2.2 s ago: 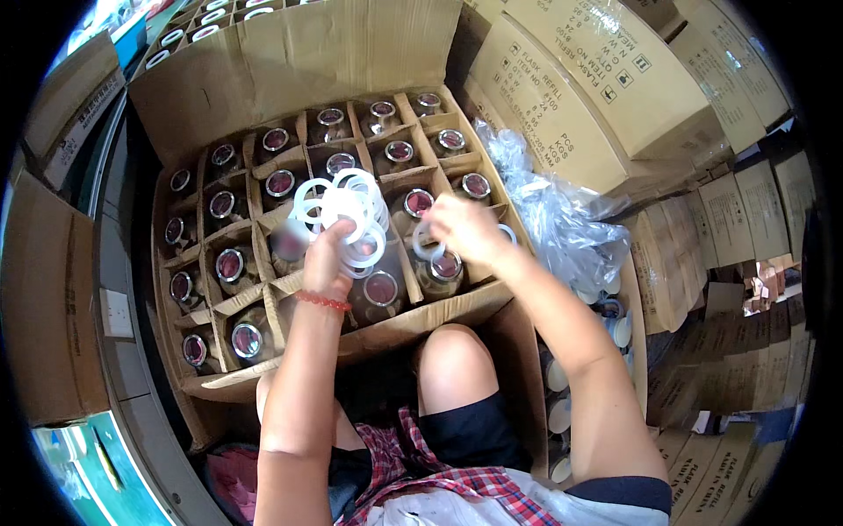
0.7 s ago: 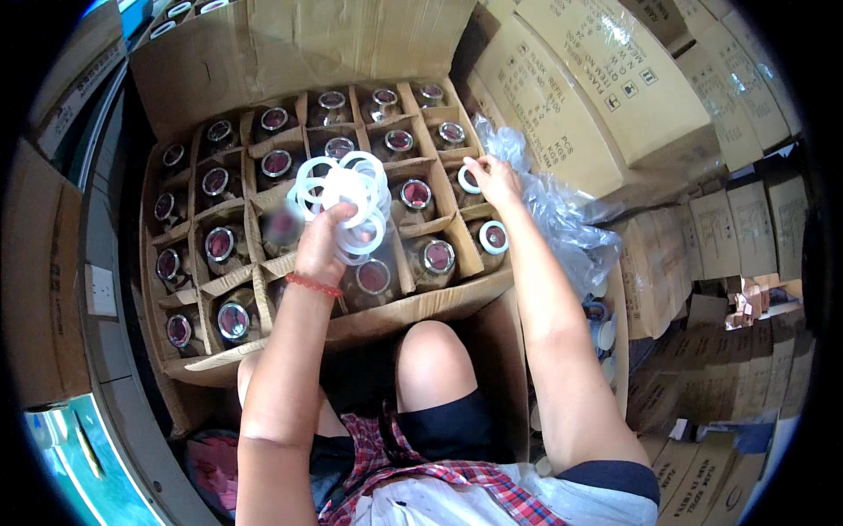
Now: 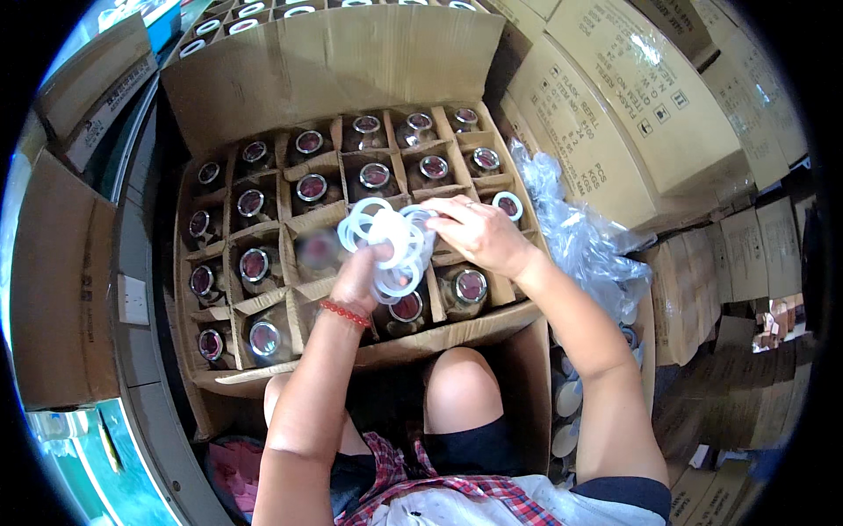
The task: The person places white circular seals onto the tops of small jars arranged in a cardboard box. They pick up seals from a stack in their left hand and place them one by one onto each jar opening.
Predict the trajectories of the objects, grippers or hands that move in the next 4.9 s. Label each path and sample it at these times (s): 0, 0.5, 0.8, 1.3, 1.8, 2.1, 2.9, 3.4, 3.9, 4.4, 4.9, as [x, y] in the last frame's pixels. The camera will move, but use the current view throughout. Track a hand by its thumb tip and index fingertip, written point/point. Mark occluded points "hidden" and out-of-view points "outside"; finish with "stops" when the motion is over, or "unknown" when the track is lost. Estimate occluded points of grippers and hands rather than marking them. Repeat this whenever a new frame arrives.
bunch of white ring seals: [387, 245] [370, 236] [373, 236] [361, 235] [357, 233] [358, 232] [354, 230] [346, 234] [349, 248] stops
white ring seal: [419, 221] [488, 158] stops
white ring seal: hidden hidden hidden hidden hidden hidden [388, 206] [461, 110] [469, 121] [472, 123] [468, 117]
left hand: [391, 248]/[396, 231] [377, 239]/[379, 217] [375, 240]/[378, 218] [362, 239]/[365, 219] [357, 233]/[368, 219] [357, 237]/[364, 217] [356, 236]/[361, 216] [349, 242]/[351, 220] [351, 252]/[356, 233] stops
right hand: [447, 227]/[437, 217] [499, 173]/[496, 164] [490, 172]/[488, 164] [487, 165]/[491, 155] [506, 180]/[495, 167] [502, 176]/[488, 162] [399, 199]/[396, 191] [467, 115]/[464, 115] [476, 131]/[477, 132] [486, 135]/[480, 130] [480, 128]/[480, 122]

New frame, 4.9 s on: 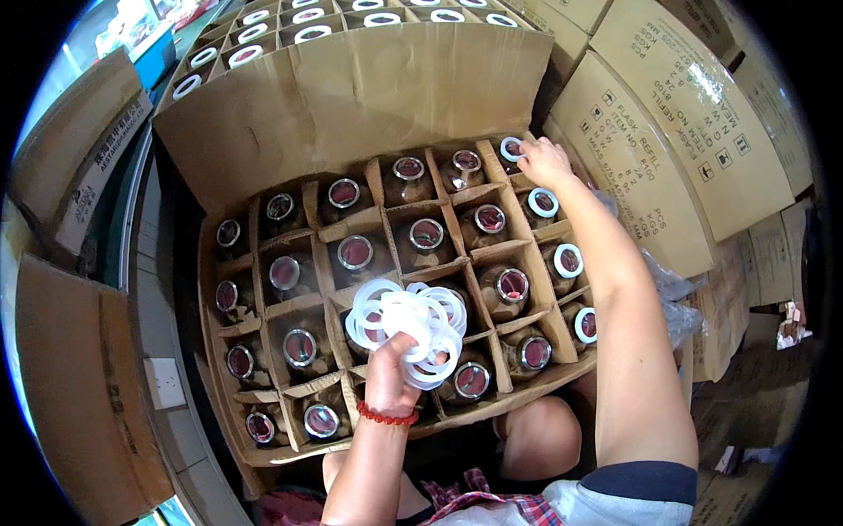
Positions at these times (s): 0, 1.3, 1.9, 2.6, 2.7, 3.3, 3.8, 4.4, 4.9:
bunch of white ring seals: [408, 329] [412, 329] [408, 326] [404, 329] [404, 326] [406, 327] [400, 328] [382, 315] [388, 315]
white ring seal: hidden hidden hidden hidden hidden hidden hidden [416, 297] [433, 273]
left hand: [411, 335]/[417, 308] [417, 338]/[417, 309] [407, 328]/[423, 309] [409, 335]/[406, 307] [407, 334]/[406, 306] [409, 334]/[411, 303] [405, 334]/[398, 301] [389, 317]/[389, 282] [395, 320]/[395, 283]
right hand: [526, 162]/[526, 153] [521, 167]/[508, 151] [525, 162]/[515, 154] [517, 158]/[499, 142] [519, 155]/[502, 137] [516, 158]/[503, 144] [509, 160]/[505, 147] [426, 299]/[408, 274] [450, 253]/[446, 256]

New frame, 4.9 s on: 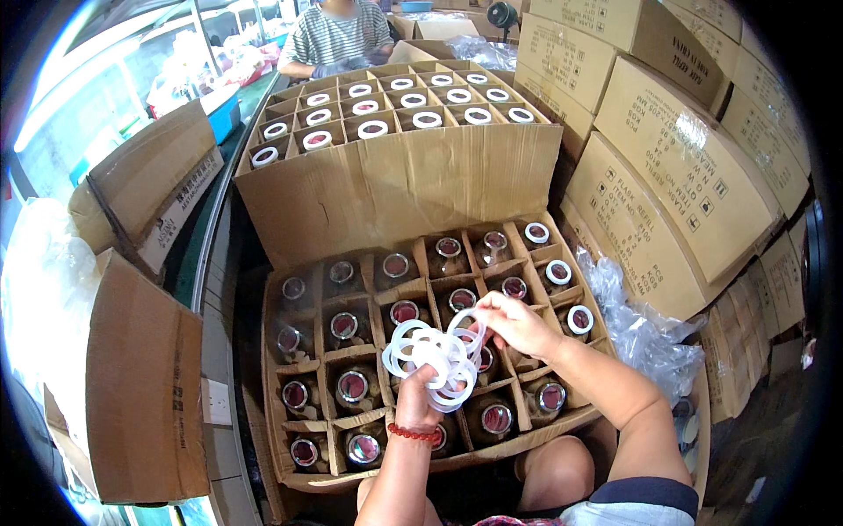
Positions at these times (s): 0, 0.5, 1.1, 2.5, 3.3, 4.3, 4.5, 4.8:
white ring seal: [466, 329] [505, 225] [494, 235] stops
right hand: [480, 313]/[477, 316] [509, 232]/[512, 224] [499, 240]/[501, 235] [510, 250]/[502, 246] [494, 257]/[492, 240] [524, 285]/[526, 277] [525, 305]/[522, 298] [523, 301]/[517, 294]

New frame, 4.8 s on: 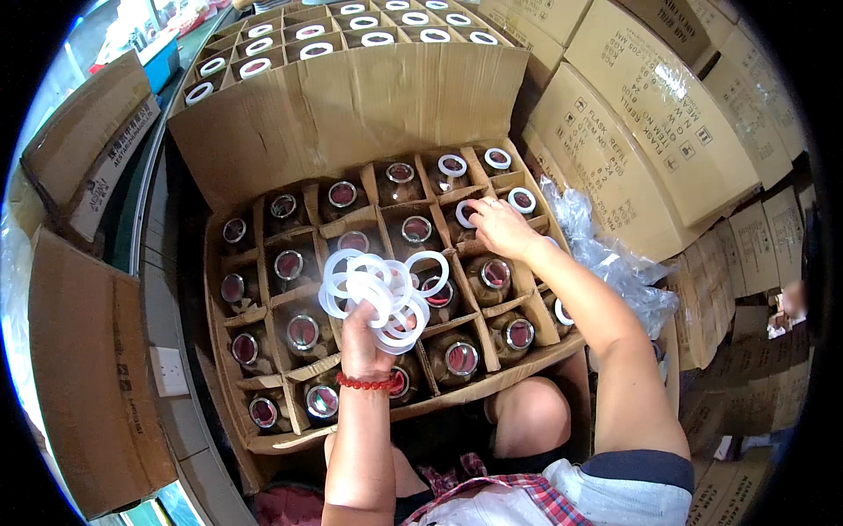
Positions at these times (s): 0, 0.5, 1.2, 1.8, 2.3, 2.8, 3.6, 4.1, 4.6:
bunch of white ring seals: [374, 297] [371, 297] [360, 292] [365, 289] [373, 290] [405, 291] [378, 296] [370, 303] [351, 310]
white ring seal: [425, 272] [422, 273] [485, 266] [496, 272] stops
white ring seal: hidden hidden hidden hidden hidden [439, 283] [516, 331] [517, 330] [515, 324]
left hand: [378, 294]/[388, 273] [372, 293]/[384, 272] [369, 290]/[372, 268] [374, 291]/[381, 268] [381, 289]/[388, 263] [420, 302]/[417, 269] [386, 295]/[398, 274] [377, 300]/[390, 276] [358, 311]/[369, 287]
right hand: [482, 230]/[476, 222] [481, 228]/[466, 214] [493, 254]/[489, 237] [511, 288]/[506, 277] [501, 290]/[491, 269] [459, 288]/[450, 276] [529, 353]/[528, 344] [525, 353]/[521, 346] [520, 345]/[513, 337]

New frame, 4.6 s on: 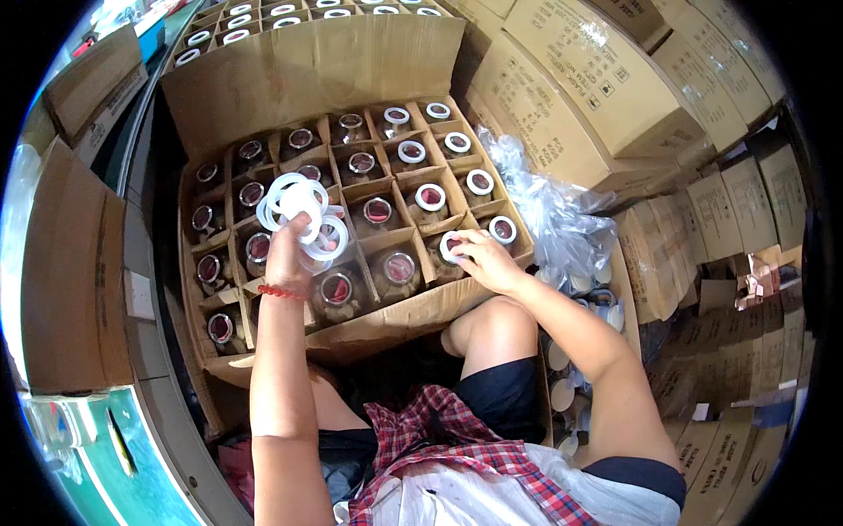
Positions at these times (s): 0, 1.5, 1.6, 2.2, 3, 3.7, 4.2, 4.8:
left hand: [307, 215]/[318, 199] [315, 235]/[328, 216] [315, 235]/[328, 216] [314, 233]/[326, 212] [314, 232]/[323, 214] [316, 231]/[320, 211] stops
right hand: [459, 264]/[452, 256] [416, 293]/[415, 286] [416, 294]/[415, 287] [408, 284]/[406, 277] [418, 275]/[415, 261] [405, 285]/[396, 265] [402, 290]/[393, 265] [399, 291]/[389, 265]

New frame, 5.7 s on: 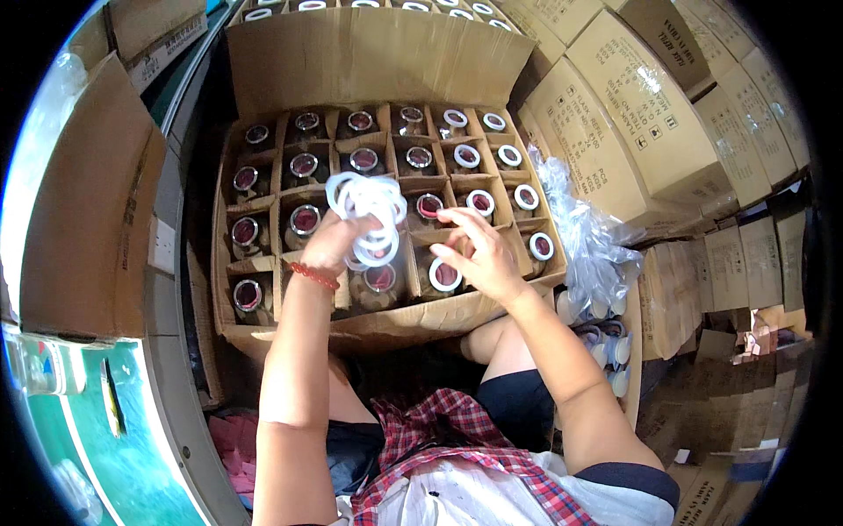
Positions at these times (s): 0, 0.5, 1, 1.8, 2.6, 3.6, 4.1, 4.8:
bunch of white ring seals: [366, 214] [366, 217] [357, 209] [358, 206] [373, 214] [364, 203] [373, 211] [347, 208]
white ring seal: hidden [426, 184] [430, 208] stops
white ring seal: hidden hidden hidden hidden hidden hidden [365, 189] [420, 109]
left hand: [377, 220]/[382, 197] [375, 221]/[379, 204] [365, 210]/[372, 198] [371, 207]/[370, 193] [381, 215]/[375, 193] [369, 199]/[359, 188] [380, 213]/[363, 188] [342, 199]/[334, 192]
right hand: [438, 250]/[443, 216] [448, 183]/[444, 181] [446, 213]/[447, 206] [453, 221]/[447, 216] [417, 144]/[420, 141] [440, 177]/[423, 165] [394, 188]/[367, 174] [427, 115]/[429, 109]

